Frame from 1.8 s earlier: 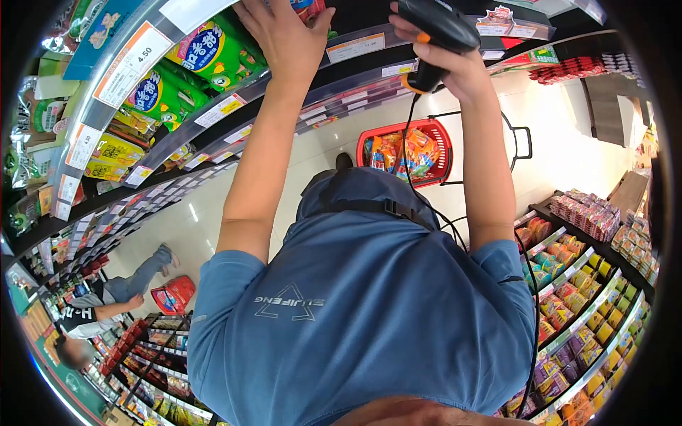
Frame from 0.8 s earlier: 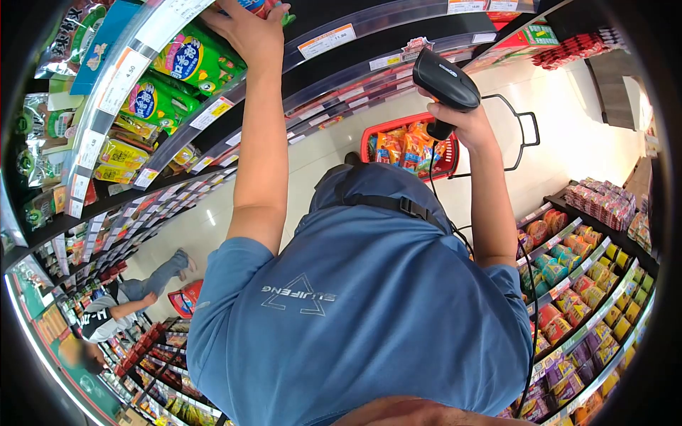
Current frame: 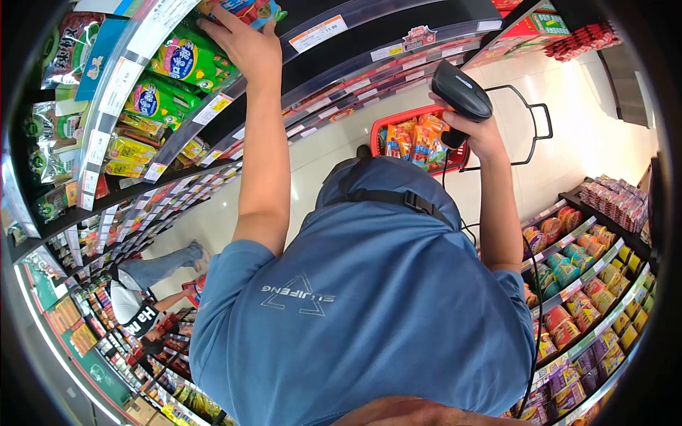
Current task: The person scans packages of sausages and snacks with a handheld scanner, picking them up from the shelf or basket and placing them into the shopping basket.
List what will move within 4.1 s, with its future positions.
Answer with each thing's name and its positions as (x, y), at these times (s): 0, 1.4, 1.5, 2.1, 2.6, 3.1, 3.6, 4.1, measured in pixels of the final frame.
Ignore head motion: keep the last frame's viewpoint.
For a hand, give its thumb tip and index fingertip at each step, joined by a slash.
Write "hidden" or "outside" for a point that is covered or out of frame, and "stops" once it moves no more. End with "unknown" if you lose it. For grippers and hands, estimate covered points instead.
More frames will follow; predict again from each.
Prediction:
black handheld barcode scanner: (460, 94) (455, 209) (457, 211) (487, 196) (491, 198) (452, 204) (469, 189) (473, 147)
orange and blue sausage pack: hidden (411, 146) (413, 144) (437, 129) (448, 118) (397, 93) (406, 96) outside
left hand: (278, 20)/(216, 2) (423, 153)/(408, 144) (424, 151)/(407, 140) (449, 115)/(446, 113) (448, 82)/(466, 98) (423, 77)/(427, 93) (407, 53)/(432, 77) outside
right hand: (447, 117)/(445, 85) (449, 217)/(450, 213) (452, 217)/(453, 213) (478, 207)/(479, 200) (469, 209)/(477, 189) (422, 225)/(447, 192) (440, 206)/(448, 187) (452, 171)/(457, 150)

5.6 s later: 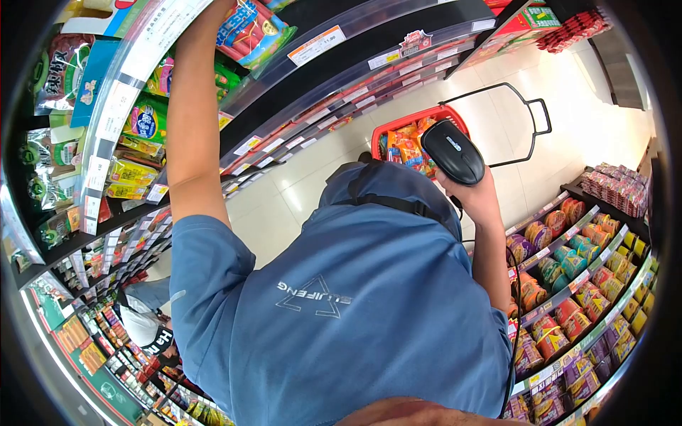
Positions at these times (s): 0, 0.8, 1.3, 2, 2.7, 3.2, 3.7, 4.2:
black handheld barcode scanner: (453, 152) (432, 157) (423, 155) (426, 171) (447, 206) (442, 230) (448, 218) (446, 227)
red shopping basket: (416, 142) (416, 142) (416, 142) (416, 142) (427, 141) (445, 138) stops
left hand: outside (255, 5)/outside (261, 11)/outside (380, 146)/(389, 131) (400, 178)/(400, 173) (412, 157)/(404, 157) (403, 154)/(399, 156) (414, 147)/(401, 147)
right hand: (438, 175)/(442, 157) (419, 181)/(423, 164) (413, 179)/(416, 163) (411, 188)/(416, 183) (442, 219)/(446, 216) (436, 236)/(440, 233) (443, 228)/(448, 225) (442, 235)/(446, 231)

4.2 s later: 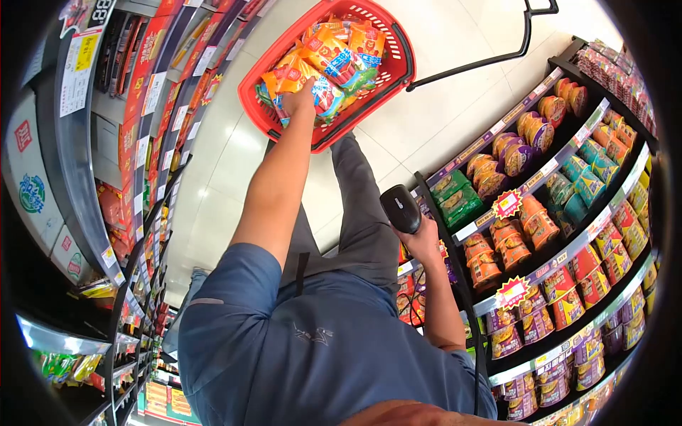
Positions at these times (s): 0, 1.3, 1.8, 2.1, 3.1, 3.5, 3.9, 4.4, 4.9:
black handheld barcode scanner: (401, 210) outside outside hidden hidden hidden hidden outside outside
orange and blue sausage pack: (304, 85) (165, 422) (104, 402) hidden hidden hidden hidden hidden hidden
right hand: (396, 228)/(402, 216) outside outside unknown

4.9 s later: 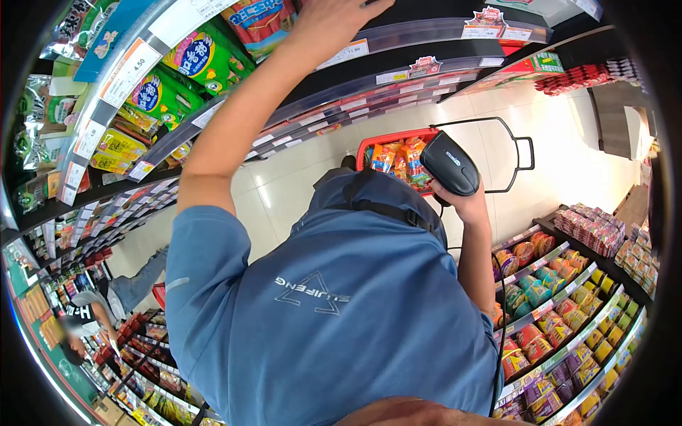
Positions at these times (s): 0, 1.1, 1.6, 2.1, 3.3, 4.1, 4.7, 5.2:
black handheld barcode scanner: (450, 164) (437, 233) (426, 250) (438, 242) (494, 251) (468, 195) (452, 184) (457, 185)
orange and blue sausage pack: hidden (402, 161) (376, 164) (402, 158) (462, 161) outside (277, 13) outside
left hand: (355, 11)/outside (383, 188)/(388, 183) (381, 170)/(370, 164) (406, 160)/(404, 154) (477, 144)/(483, 163) (328, 2)/outside (277, 9)/outside (315, 10)/outside
right hand: (433, 187)/(439, 161) (424, 238)/(428, 234) (417, 252)/(421, 249) (431, 250)/(436, 241) (470, 264)/(480, 237) (445, 214)/(452, 197) (433, 202)/(439, 189) (440, 200)/(445, 192)

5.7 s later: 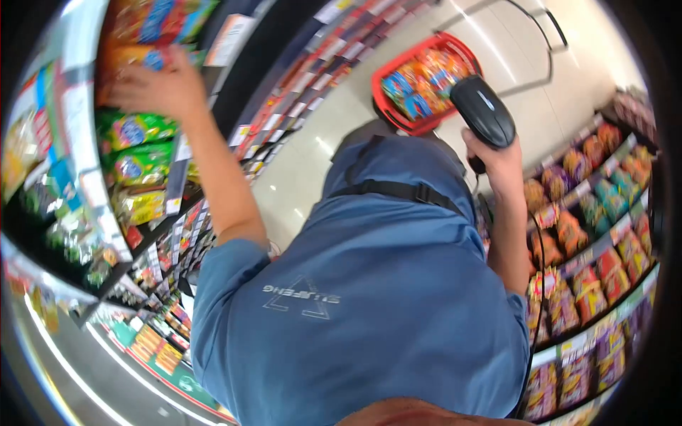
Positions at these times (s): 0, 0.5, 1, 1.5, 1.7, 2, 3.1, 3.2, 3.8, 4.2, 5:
black handheld barcode scanner: (483, 112) (495, 152) (481, 174) (498, 170) (513, 166) (530, 147) (430, 175) (422, 156) (405, 125) (396, 138) (381, 131)
orange and blue sausage pack: hidden (444, 72) (442, 80) (445, 68) (437, 65) (437, 59) (319, 68) (269, 38) (143, 47) (161, 33) (178, 28)
left hand: (179, 40)/(122, 66) (423, 83)/(416, 79) (440, 73)/(429, 88) (445, 58)/(443, 57) (440, 52)/(438, 47) (440, 51)/(437, 34) (213, 46)/(281, 33) (168, 52)/(209, 15) (108, 77)/(104, 68) (110, 54)/(113, 61) (142, 39)/(117, 57)
right hand: (465, 134)/(469, 124) (484, 161)/(487, 158) (471, 178)/(474, 175) (486, 176)/(492, 172) (498, 174)/(506, 168) (516, 160)/(522, 152) (392, 205)/(417, 156) (388, 190)/(408, 143) (392, 164)/(396, 132) (384, 170)/(390, 142) (374, 160)/(381, 137)

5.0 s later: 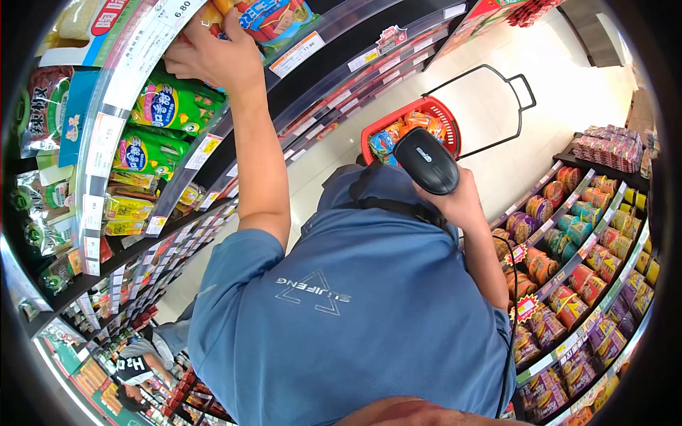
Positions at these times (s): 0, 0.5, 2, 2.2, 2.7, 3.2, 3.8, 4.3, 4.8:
black handheld barcode scanner: (426, 161) (435, 161) (465, 216) (483, 208) (529, 204) (524, 181) (482, 120) (495, 94) (493, 111)
orange and blue sausage pack: (270, 18) (268, 3) stops
orange and blue sausage pack: hidden hidden (437, 138) (447, 132) (501, 114) (460, 117) (450, 56) outside outside
left hand: (237, 7)/(207, 7) (221, 22)/(186, 29) (441, 138)/(438, 136) (449, 125)/(448, 125) (521, 100)/(511, 108) (472, 93)/(480, 114) (453, 63)/(448, 44) outside outside
right hand: (419, 185)/(424, 166) (425, 183)/(431, 163) (459, 219)/(462, 218) (476, 212)/(479, 210) (520, 222)/(522, 203) (507, 204)/(512, 175) (456, 141)/(469, 105) (480, 114)/(481, 94) (485, 130)/(484, 117)

